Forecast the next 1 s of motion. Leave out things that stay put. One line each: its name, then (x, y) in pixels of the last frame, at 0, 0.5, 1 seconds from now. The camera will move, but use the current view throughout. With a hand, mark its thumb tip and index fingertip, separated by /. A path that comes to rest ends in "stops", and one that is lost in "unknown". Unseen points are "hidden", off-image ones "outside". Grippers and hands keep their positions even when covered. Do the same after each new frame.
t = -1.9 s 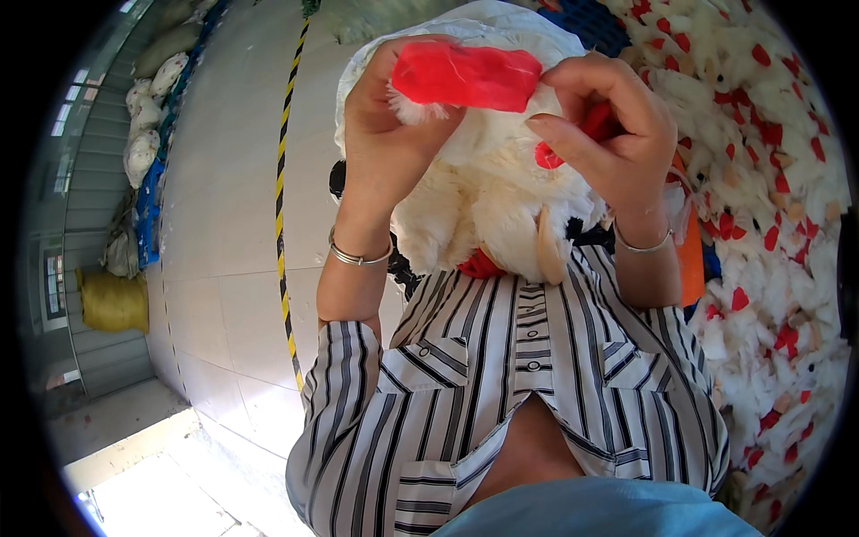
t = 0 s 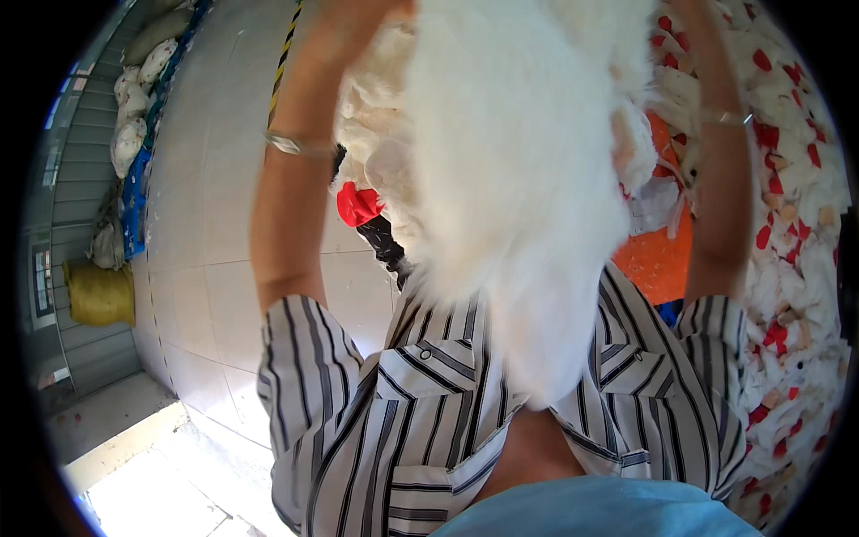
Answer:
white furry plush toy skin with red feet: (517, 154) (525, 112) (554, 116)
left hand: outside (533, 151)/(516, 131) (561, 143)/(545, 151)

